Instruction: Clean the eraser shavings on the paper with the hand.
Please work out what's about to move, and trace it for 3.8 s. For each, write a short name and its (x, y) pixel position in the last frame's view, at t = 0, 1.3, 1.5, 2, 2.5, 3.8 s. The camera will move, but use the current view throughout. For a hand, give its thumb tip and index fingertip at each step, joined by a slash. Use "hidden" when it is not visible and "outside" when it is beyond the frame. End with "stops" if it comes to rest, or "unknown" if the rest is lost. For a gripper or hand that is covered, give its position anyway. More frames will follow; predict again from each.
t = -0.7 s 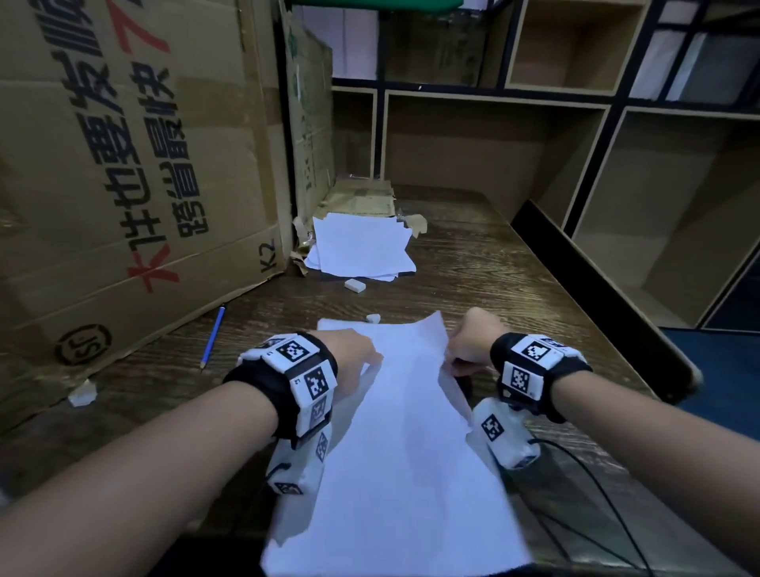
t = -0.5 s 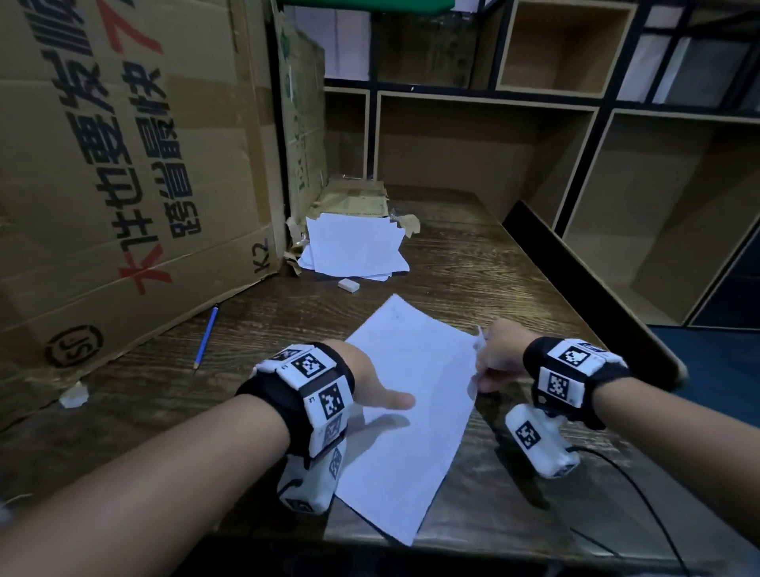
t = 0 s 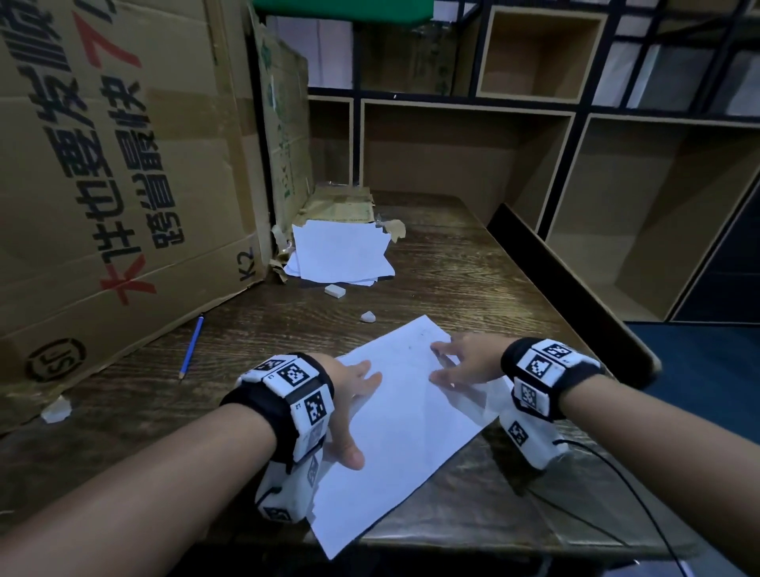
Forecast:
white paper sheet: (398, 416) (428, 424) (430, 420) (498, 428) (553, 435) (551, 438)
left hand: (358, 459)/(380, 366) (399, 426)/(387, 356) (412, 427)/(389, 356) (533, 432)/(465, 370) (517, 439)/(486, 378) (483, 432)/(471, 380)
right hand: (429, 373)/(437, 341) (433, 407)/(428, 355) (434, 404)/(427, 354) (554, 420)/(550, 376) (595, 420)/(591, 388) (641, 399)/(649, 397)

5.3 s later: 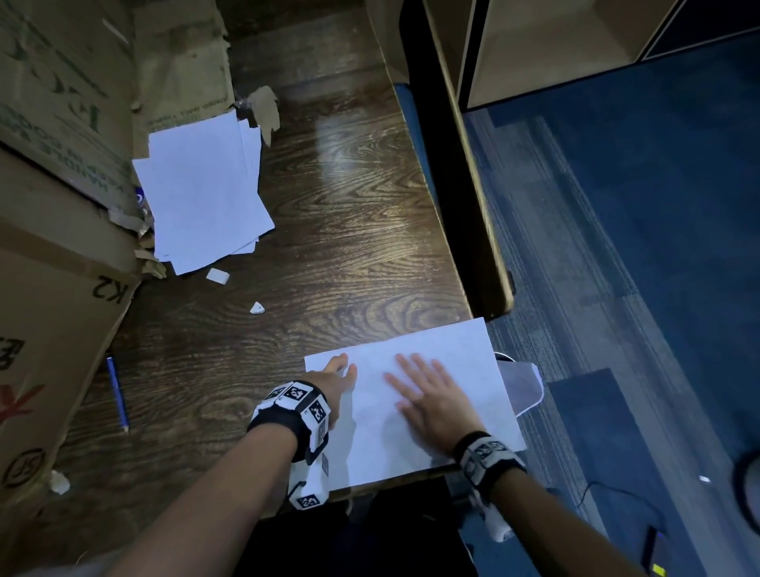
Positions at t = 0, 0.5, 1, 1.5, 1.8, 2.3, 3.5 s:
white paper sheet: (410, 402) (409, 404) (408, 404) (408, 403) (409, 404) (403, 405) (366, 399)
left hand: (326, 420)/(353, 357) (319, 416)/(355, 362) (325, 414)/(354, 363) (325, 406)/(353, 357) (319, 411)/(352, 361) (333, 409)/(352, 360) (294, 428)/(300, 408)
right hand: (401, 403)/(388, 374) (361, 431)/(357, 391) (459, 379)/(465, 347) (523, 367)/(527, 343) (414, 403)/(406, 373) (477, 358)/(494, 343) (417, 328)/(407, 325)

